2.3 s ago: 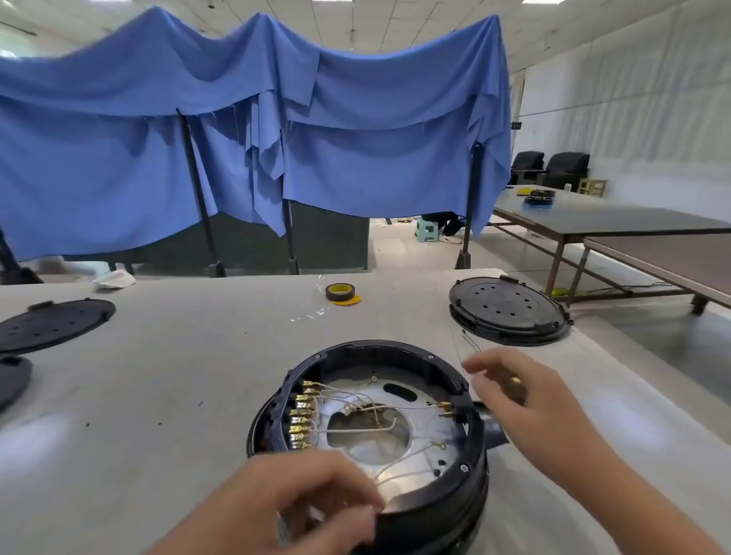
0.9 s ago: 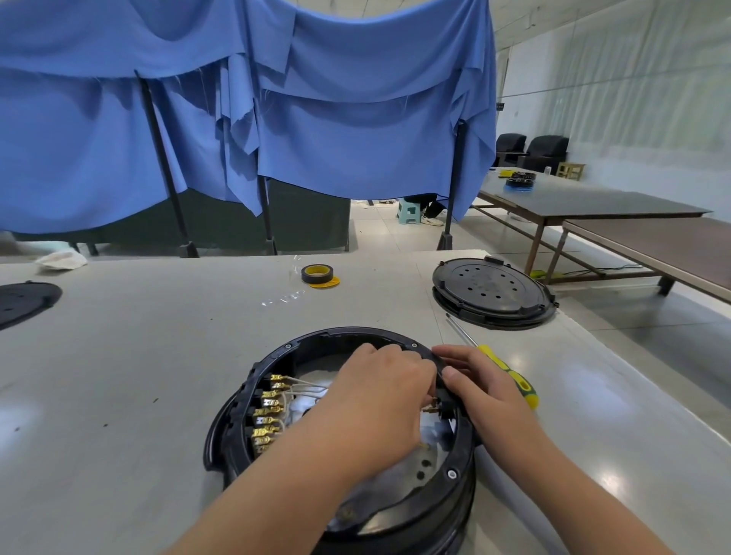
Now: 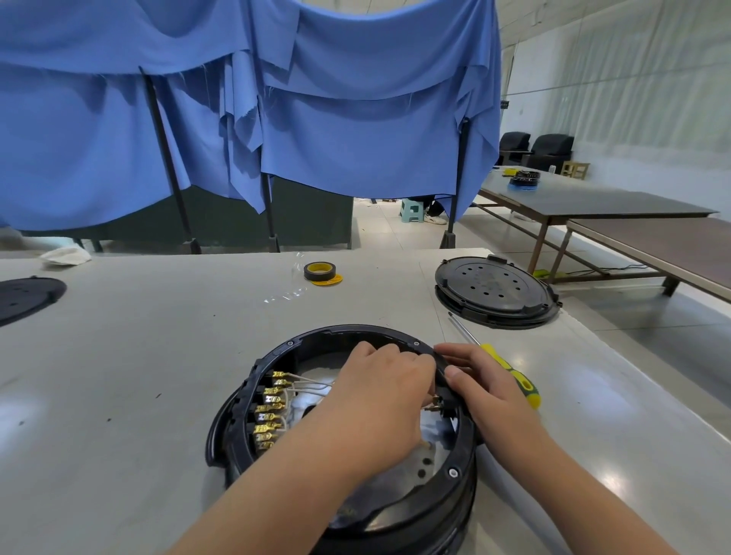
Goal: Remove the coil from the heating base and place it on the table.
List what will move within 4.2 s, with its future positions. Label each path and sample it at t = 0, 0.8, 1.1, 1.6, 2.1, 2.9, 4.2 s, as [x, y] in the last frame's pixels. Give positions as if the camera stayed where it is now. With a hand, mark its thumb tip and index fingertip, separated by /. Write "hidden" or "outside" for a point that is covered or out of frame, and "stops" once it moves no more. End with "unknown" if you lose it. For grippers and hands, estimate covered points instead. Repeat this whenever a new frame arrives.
thin white wire with brass terminals: hidden [425, 396] [405, 379] [410, 349] [449, 341] [414, 327] [412, 330]
left hand: [432, 382]/[432, 381] [433, 348]/[433, 351] [416, 316]/[421, 311] [404, 297]/[400, 291] [426, 380]/[443, 370] [425, 385]/[438, 382] [428, 390]/[427, 400]
right hand: [444, 371]/[431, 350] [442, 368]/[431, 352] [431, 367]/[426, 362] [406, 373]/[409, 372] [439, 336]/[436, 339] [421, 324]/[413, 326] [438, 368]/[425, 346]

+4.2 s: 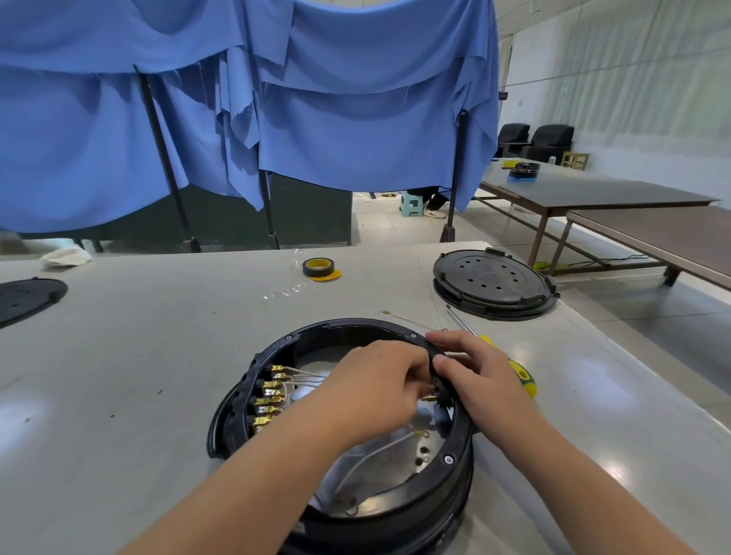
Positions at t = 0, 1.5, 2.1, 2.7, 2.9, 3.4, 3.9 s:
thin white wire with brass terminals: [425, 397] [401, 336] [419, 315] [411, 319] stops
left hand: [426, 381]/[424, 391] [394, 303]/[389, 294] [428, 382]/[426, 379] [425, 397]/[431, 402] [429, 395]/[434, 398] [432, 388]/[431, 395] [425, 391]/[423, 399]
right hand: [435, 360]/[422, 338] [410, 358]/[407, 356] [422, 311]/[421, 313] [421, 308]/[412, 311] [422, 319]/[410, 318] [426, 359]/[413, 336] [426, 357]/[414, 338]

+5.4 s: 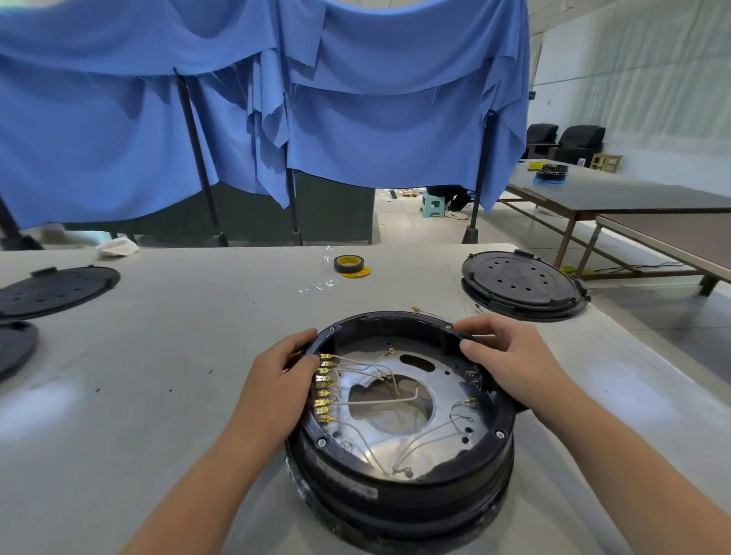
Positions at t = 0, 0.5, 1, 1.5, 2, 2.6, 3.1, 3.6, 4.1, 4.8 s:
right hand: [459, 344]/[450, 330] [346, 337]/[344, 338] [316, 359]/[314, 359] [320, 355]/[322, 360] [329, 347]/[328, 350] [384, 271]/[385, 273] [410, 310]/[415, 308] [384, 274]/[378, 272] [322, 361]/[318, 363] [314, 373]/[311, 375]

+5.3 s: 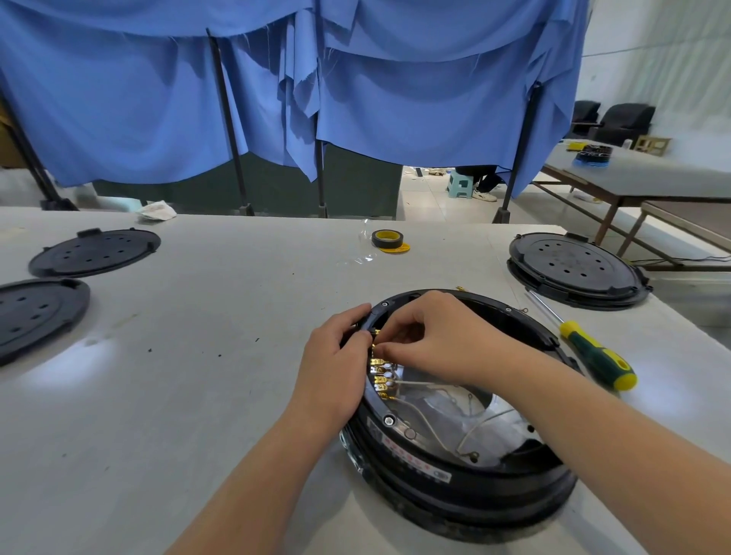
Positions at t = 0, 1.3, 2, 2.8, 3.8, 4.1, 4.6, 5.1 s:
small brass terminal: hidden hidden hidden hidden hidden hidden [389, 355] [451, 275]
right hand: [374, 347]/[370, 350] [376, 350]/[373, 346] [460, 260]/[462, 265] [446, 260]/[441, 262] [366, 365]/[363, 364] [366, 363]/[373, 368] [384, 356]/[387, 362] [453, 275]/[449, 275]

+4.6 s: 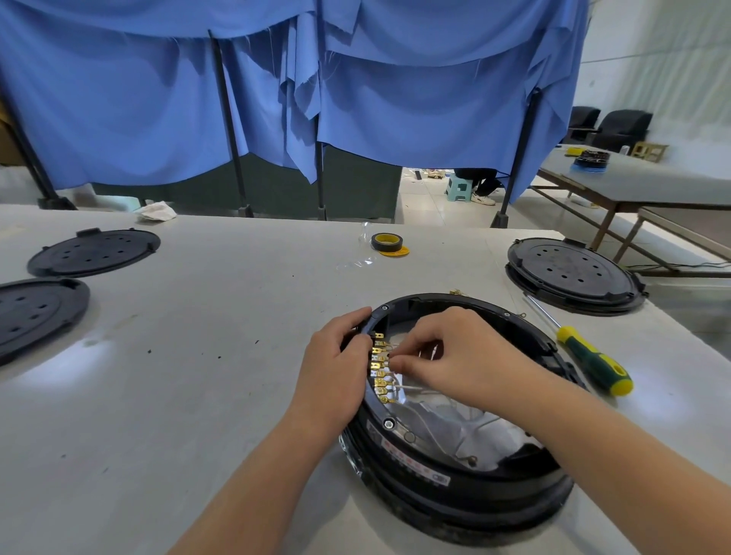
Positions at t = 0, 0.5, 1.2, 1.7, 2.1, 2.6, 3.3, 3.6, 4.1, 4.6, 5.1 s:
thick white bent wire: [437, 388] [437, 388] [437, 388] [437, 388] hidden hidden [399, 384] [399, 385] [418, 330] [436, 252] [441, 293]
small brass terminal: [389, 359] [451, 280] [432, 289] stops
right hand: [384, 360]/[387, 366] [453, 280]/[448, 279] [447, 268]/[435, 266] [400, 318]/[394, 317] [368, 384]/[367, 382] [371, 391]/[379, 391] [370, 388]/[379, 392] [375, 389]/[387, 393] [403, 322]/[405, 323] [423, 244]/[432, 247] [438, 287]/[444, 282]

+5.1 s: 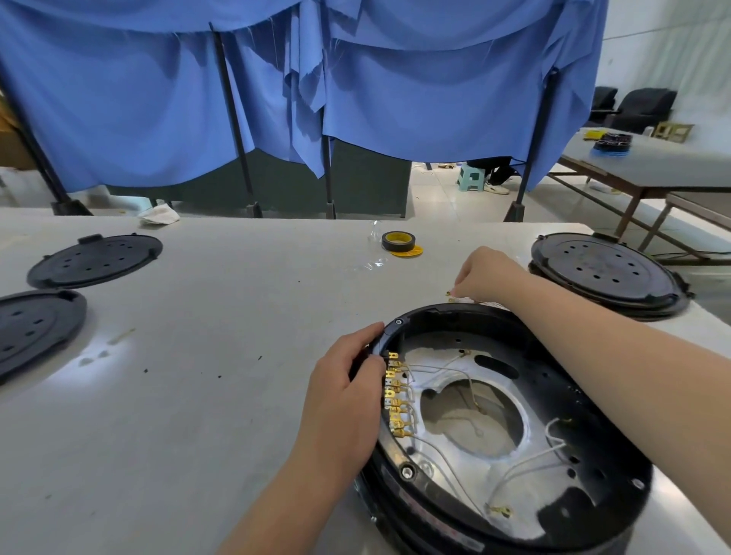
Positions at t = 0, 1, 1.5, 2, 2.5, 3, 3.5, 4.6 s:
right hand: [456, 292]/[462, 285] [399, 359]/[401, 363] [395, 366]/[385, 368] [389, 365]/[393, 372] [408, 343]/[398, 348] [397, 373]/[389, 376] [389, 381]/[386, 385] [395, 406]/[394, 408]

